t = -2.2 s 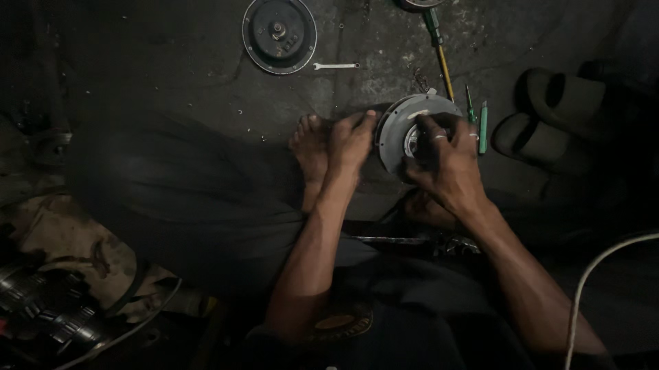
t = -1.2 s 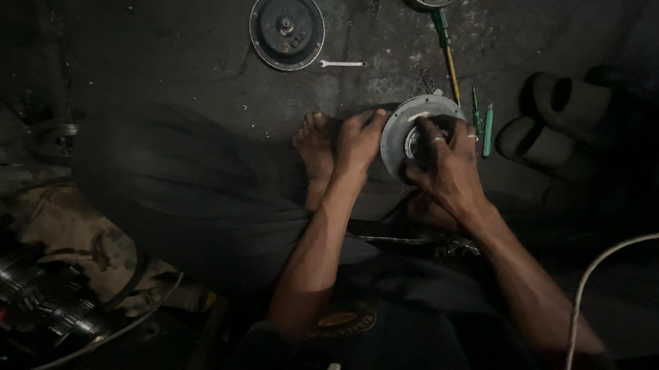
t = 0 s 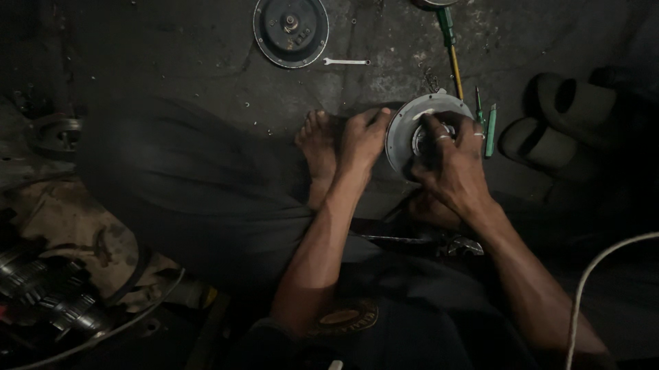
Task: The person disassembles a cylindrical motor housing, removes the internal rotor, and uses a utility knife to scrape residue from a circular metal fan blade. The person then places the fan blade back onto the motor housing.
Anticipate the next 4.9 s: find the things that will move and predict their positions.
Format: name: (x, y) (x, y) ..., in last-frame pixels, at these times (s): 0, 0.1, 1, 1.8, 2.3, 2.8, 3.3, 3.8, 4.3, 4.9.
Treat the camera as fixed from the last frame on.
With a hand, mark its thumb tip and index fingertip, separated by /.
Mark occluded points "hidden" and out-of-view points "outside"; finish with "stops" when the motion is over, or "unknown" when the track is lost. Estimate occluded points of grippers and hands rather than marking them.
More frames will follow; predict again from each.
left hand: (386, 109)/(393, 114) (386, 108)/(393, 114) (388, 109)/(393, 110) (389, 108)/(395, 109) (390, 108)/(397, 109) (392, 112)/(398, 110) (393, 122)/(396, 111) (393, 117)/(394, 111) (392, 118)/(398, 109) (396, 121)/(400, 102)
right hand: (419, 173)/(429, 118) (419, 173)/(429, 118) (421, 170)/(427, 116) (423, 174)/(423, 119) (430, 178)/(429, 119) (434, 163)/(442, 103) (434, 166)/(439, 112) (434, 169)/(438, 111) stops

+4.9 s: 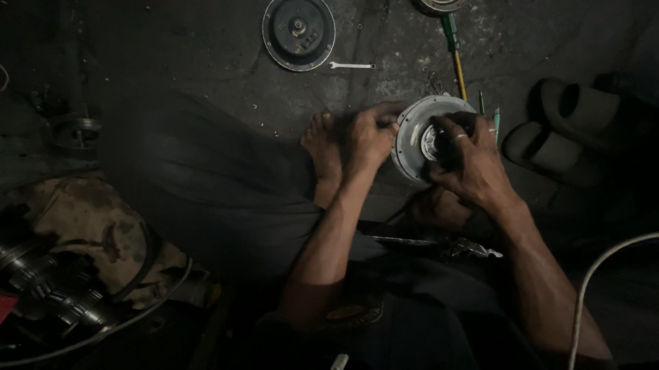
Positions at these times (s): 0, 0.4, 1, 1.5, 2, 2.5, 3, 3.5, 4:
right hand: (433, 175)/(440, 118) (430, 173)/(441, 119) (431, 175)/(437, 121) (427, 174)/(435, 120) (423, 175)/(437, 119) (424, 174)/(434, 120) (427, 178)/(427, 123) (431, 180)/(423, 124) (426, 168)/(438, 115)

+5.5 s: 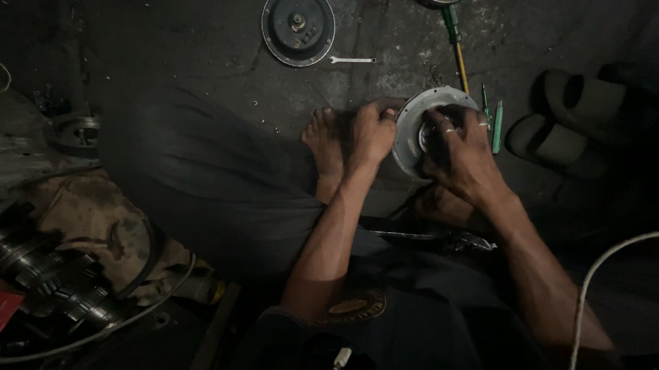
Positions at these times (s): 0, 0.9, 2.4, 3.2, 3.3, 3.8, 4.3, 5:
grey metal disc with shiny hub: (437, 134) (436, 134) (435, 130) (432, 133) (433, 133) (432, 132) (441, 134) (452, 131)
small green screwdriver: (486, 104) (486, 104) (486, 104) (486, 104) (486, 104) (486, 104) (493, 100) (512, 134)
left hand: (390, 108)/(401, 102) (393, 109)/(398, 103) (398, 116)/(395, 109) (396, 111)/(387, 105) (398, 112)/(394, 107) (394, 110)/(395, 101) (415, 110)/(404, 97) (464, 163)/(457, 81)
right hand: (430, 170)/(431, 112) (429, 166)/(431, 112) (411, 187)/(400, 108) (532, 114)/(509, 96) (502, 114)/(476, 108) (512, 110)/(476, 103) (493, 102)/(503, 99) (506, 151)/(514, 134)

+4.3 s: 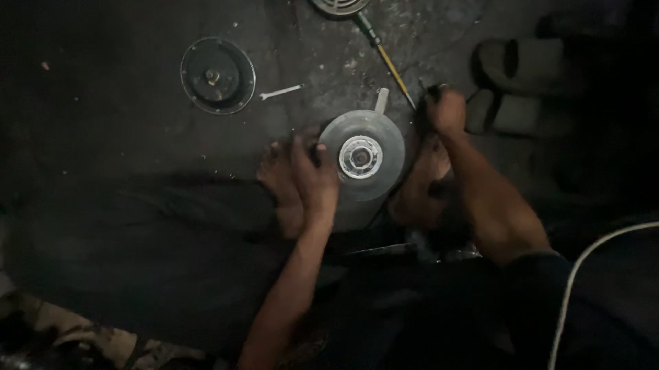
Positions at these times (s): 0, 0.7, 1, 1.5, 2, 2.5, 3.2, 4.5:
grey metal disc with shiny hub: (360, 156) (363, 153) (363, 158) (363, 160) (364, 160) (364, 160) (367, 181) (375, 167)
small green screwdriver: (426, 96) (407, 147) (406, 157) (408, 160) (412, 160) (415, 161) hidden hidden
left hand: (326, 142)/(316, 130) (389, 178)/(348, 108) (387, 182)/(346, 115) (387, 182)/(348, 119) (372, 174)/(372, 141) (380, 181)/(366, 130) (389, 196)/(371, 156) (394, 194)/(378, 143)
right hand: (430, 96)/(440, 91) (420, 160)/(424, 140) (421, 162)/(440, 163) (423, 161)/(440, 161) (429, 163)/(445, 163) (422, 159)/(441, 160) (438, 197)/(447, 191) (441, 174)/(442, 166)

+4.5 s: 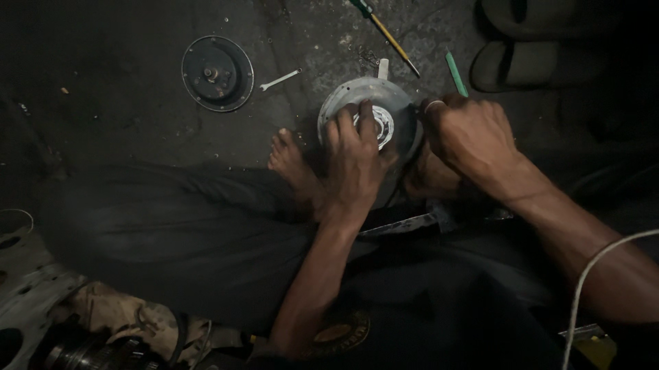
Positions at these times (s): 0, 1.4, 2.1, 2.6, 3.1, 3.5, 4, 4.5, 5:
grey metal disc with shiny hub: (369, 126) (352, 130) (354, 131) (346, 124) (328, 117) (333, 118) (338, 121) (338, 122) (346, 124)
small green screwdriver: hidden (428, 105) (431, 102) (419, 87) (414, 97) (414, 99) (417, 99) (407, 104) (419, 94)
left hand: (393, 153)/(367, 101) (386, 155)/(342, 107) (384, 157)/(345, 109) (374, 149)/(329, 109) (358, 133)/(311, 98) (363, 137)/(317, 99) (377, 137)/(321, 101) (373, 137)/(321, 102) (382, 138)/(329, 106)
right hand: (440, 124)/(440, 116) (433, 113)/(445, 109) (440, 109)/(457, 95) (425, 88)/(422, 73) (419, 106)/(413, 89) (421, 109)/(415, 100) (419, 107)/(409, 97) (417, 110)/(409, 102) (424, 103)/(417, 95)

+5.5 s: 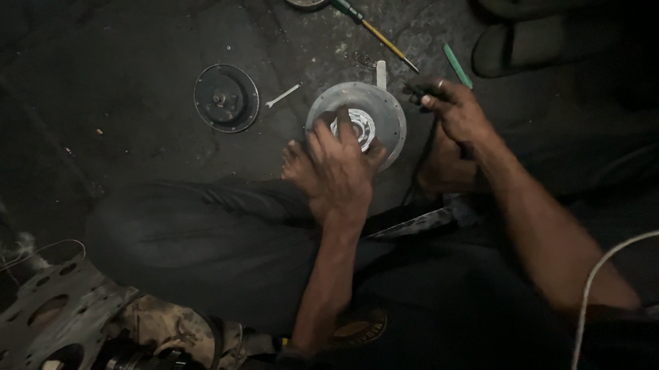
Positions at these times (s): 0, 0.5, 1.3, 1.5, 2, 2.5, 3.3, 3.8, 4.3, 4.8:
grey metal disc with shiny hub: (353, 129) (360, 131) (361, 133) (362, 133) (330, 128) (322, 122) (321, 122) (321, 122) (321, 123) (309, 122)
left hand: (380, 155)/(342, 118) (385, 151)/(350, 108) (389, 154)/(354, 112) (390, 156)/(354, 113) (367, 141)/(313, 113) (347, 129)/(301, 109) (343, 126)/(299, 108) (342, 126)/(299, 108) (343, 125)/(299, 109) (322, 117)/(284, 112)
right hand: (422, 101)/(412, 88) (416, 110)/(414, 96) (403, 116)/(412, 101) (402, 114)/(409, 99) (403, 110)/(403, 100) (402, 110)/(398, 102) (405, 106)/(398, 97) (402, 112)/(402, 103) (410, 108)/(400, 103) (411, 108)/(399, 102)

